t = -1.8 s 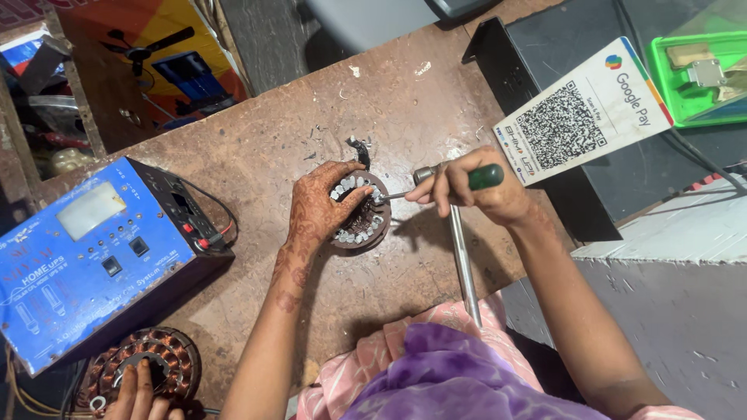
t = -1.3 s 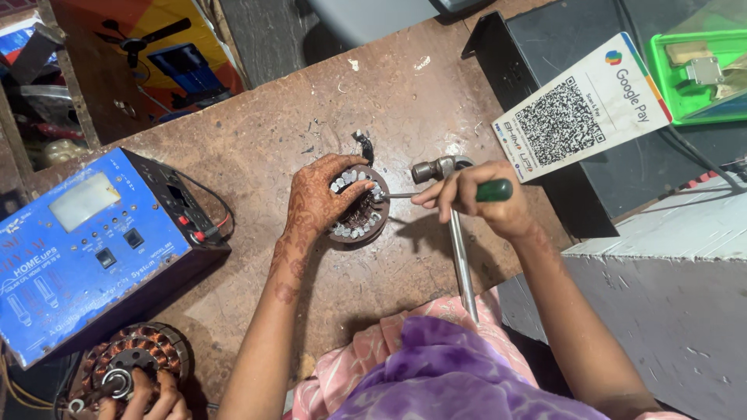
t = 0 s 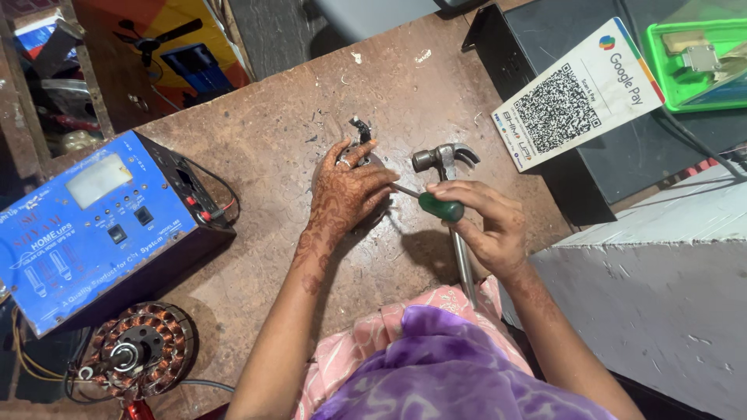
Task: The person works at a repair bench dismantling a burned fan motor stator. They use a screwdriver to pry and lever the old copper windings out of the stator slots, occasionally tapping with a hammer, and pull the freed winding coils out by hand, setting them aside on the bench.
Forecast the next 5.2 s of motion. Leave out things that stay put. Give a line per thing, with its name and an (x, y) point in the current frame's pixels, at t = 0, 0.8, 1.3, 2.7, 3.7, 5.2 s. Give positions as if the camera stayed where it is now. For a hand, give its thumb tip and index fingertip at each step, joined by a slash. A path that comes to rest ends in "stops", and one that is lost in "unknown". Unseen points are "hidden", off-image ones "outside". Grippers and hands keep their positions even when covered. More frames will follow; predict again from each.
green-handled screwdriver: (425, 199) (412, 203) (413, 202) (399, 188) (397, 161) (394, 176)
steel claw hammer: (454, 222) (452, 213) (473, 205) (512, 206) (531, 196) (577, 202)
burned stator with blackened windings: (353, 189) (349, 185) (348, 186) (347, 182) stops
left hand: (389, 193)/(397, 175) (380, 202)/(394, 185) (382, 199)/(395, 184) (380, 187)/(393, 171) (380, 171)/(388, 158) (377, 177)/(386, 167)
right hand: (444, 217)/(439, 197) (442, 213)/(458, 192) (469, 201)/(464, 211) (512, 229)/(518, 215) (524, 209)/(528, 193) (549, 220)/(542, 200)

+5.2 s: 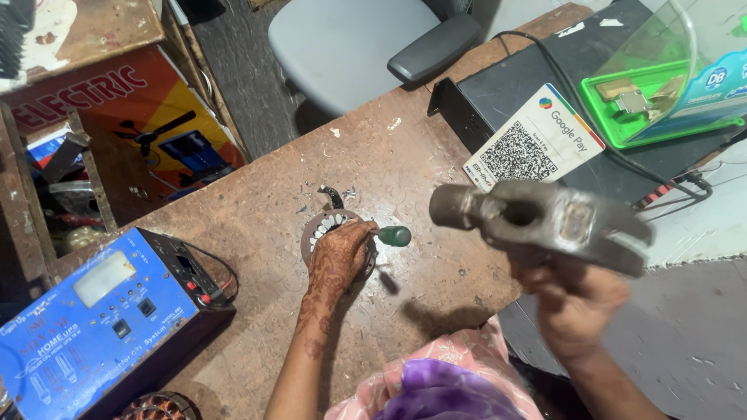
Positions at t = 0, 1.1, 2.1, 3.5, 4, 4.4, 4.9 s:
green-handled screwdriver: (383, 234) (374, 219) hidden (373, 225) (374, 220) (373, 218) (376, 212)
steel claw hammer: (549, 247) (470, 238) (447, 243) (526, 222) (531, 217) (505, 251) (559, 221)
left hand: (367, 238)/(375, 228) (367, 226)/(368, 214) (364, 232)/(367, 223) (365, 229)/(364, 222) (366, 225)/(365, 220) (366, 224)/(365, 212) (367, 219)/(365, 215)
right hand: (526, 267)/(518, 248) (464, 257)/(467, 239) (455, 260)/(455, 237) (513, 257)/(500, 240) (527, 255)/(514, 230) (509, 279)/(499, 261) (541, 264)/(523, 252)

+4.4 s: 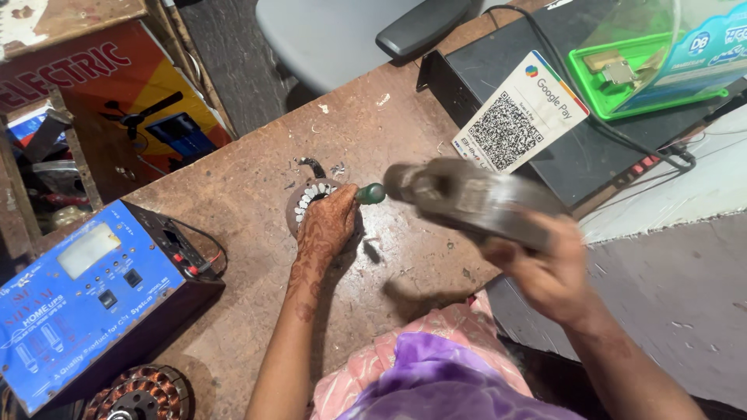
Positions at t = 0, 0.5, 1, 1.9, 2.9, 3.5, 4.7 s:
green-handled screwdriver: (363, 196) (366, 190) (367, 191) (373, 192) (373, 178) (367, 173) (369, 168)
steel claw hammer: (490, 219) (545, 184) (527, 182) (566, 159) (446, 181) (451, 201) (414, 211)
left hand: (356, 202)/(355, 190) (357, 197)/(355, 193) (358, 196)/(356, 194) (359, 195)/(361, 196) (366, 182)/(360, 184) (368, 230)/(317, 159) (356, 213)/(310, 164)
right hand: (494, 246)/(485, 230) (524, 228)/(507, 218) (529, 228)/(507, 208) (541, 211)/(518, 191) (452, 202)/(453, 190) (429, 190)/(438, 169) (381, 113)/(383, 155)

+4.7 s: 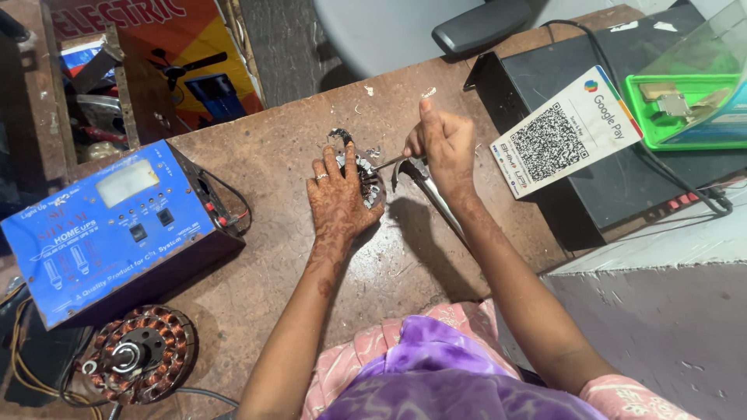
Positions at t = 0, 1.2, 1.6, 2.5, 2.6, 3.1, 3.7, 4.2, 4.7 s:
green-handled screwdriver: (406, 156) (419, 153) (432, 152) (470, 206) (471, 207) (460, 214) (475, 213) (460, 221) (479, 234)
burned stator with blackened windings: (351, 189) (351, 191) (354, 196) (359, 210) (356, 210) (348, 233) (366, 251) (380, 263) (387, 267)
left hand: (380, 200)/(345, 144) (376, 211)/(364, 150) (373, 222)/(364, 163) (384, 244)/(356, 171) (386, 241)/(349, 170) (329, 245)/(340, 210) (357, 273)/(359, 208) (376, 292)/(392, 230) (381, 287)/(402, 238)
right hand: (430, 104)/(423, 146) (442, 82)/(449, 123) (464, 87)/(462, 116) (506, 193)/(506, 189) (511, 195)/(511, 192) (501, 200)/(502, 193) (499, 199)/(513, 180) (459, 204)/(469, 195) (490, 208)/(497, 207)

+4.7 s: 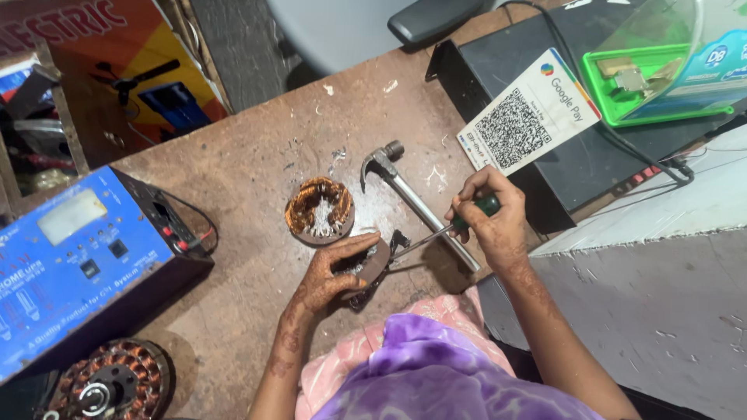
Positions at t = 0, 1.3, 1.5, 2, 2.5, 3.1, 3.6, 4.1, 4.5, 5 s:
green-handled screwdriver: (451, 226) (425, 229) (429, 221) (416, 236) (420, 245) (426, 241) (426, 230) (416, 212) (418, 207) (425, 213)
burned stator with blackened windings: (364, 268) (346, 256) (346, 256) (339, 255) (343, 255) (348, 267) (350, 264) (344, 263) (349, 267) (356, 265)
left hand: (359, 289)/(377, 236) (351, 234)/(350, 236) (351, 234)/(350, 243) (337, 232)/(338, 243) (345, 229)/(346, 234) (355, 246)/(348, 258) (361, 245)/(353, 256) (352, 239)/(345, 255) (359, 244)/(355, 256) (362, 248)/(355, 259)
right hand: (459, 199)/(466, 197) (439, 232)/(436, 220) (446, 221)/(444, 213) (424, 238)/(428, 225) (429, 255)/(425, 241) (445, 239)/(435, 235) (445, 230)/(436, 225) (403, 183)/(416, 189) (389, 160)/(382, 153) (413, 197)/(420, 200)

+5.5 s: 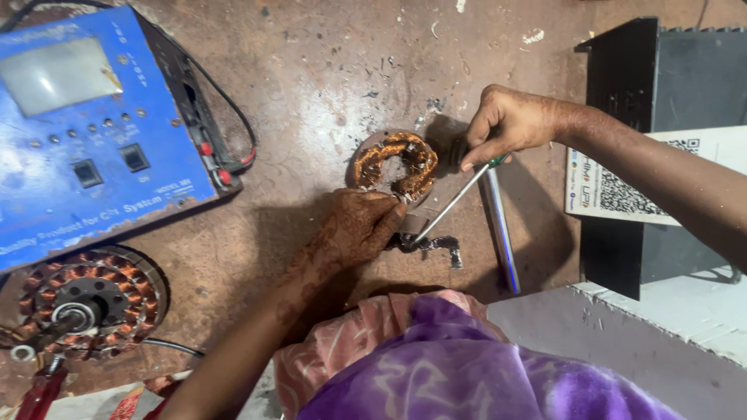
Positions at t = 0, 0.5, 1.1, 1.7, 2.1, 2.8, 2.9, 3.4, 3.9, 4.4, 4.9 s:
green-handled screwdriver: (472, 182) (471, 166) (496, 237) (463, 290) (478, 295) (487, 214) (495, 222) (496, 252) (478, 266) (462, 242) (441, 217)
burned stator with blackened windings: (393, 225) (386, 216) (391, 212) (398, 212) (393, 209) (381, 206) (384, 206) (394, 204) (385, 201) (377, 203) (359, 214)
left hand: (403, 208)/(392, 216) (404, 196)/(397, 206) (398, 187)/(386, 198) (419, 190)/(407, 194) (409, 187)/(399, 185) (393, 179)/(383, 183) (397, 177)/(386, 183) (401, 177)/(386, 186) (389, 179)/(376, 186) (382, 180)/(372, 186) (376, 191)/(358, 200)
right hand: (469, 168)/(500, 164) (452, 122)/(466, 136) (565, 205)/(545, 223) (527, 340)/(482, 320) (536, 337)/(495, 310) (613, 163)/(566, 200) (616, 181)/(569, 204) (600, 242)/(556, 248) (484, 289)/(484, 276) (470, 262)/(477, 245) (461, 225)/(464, 218)

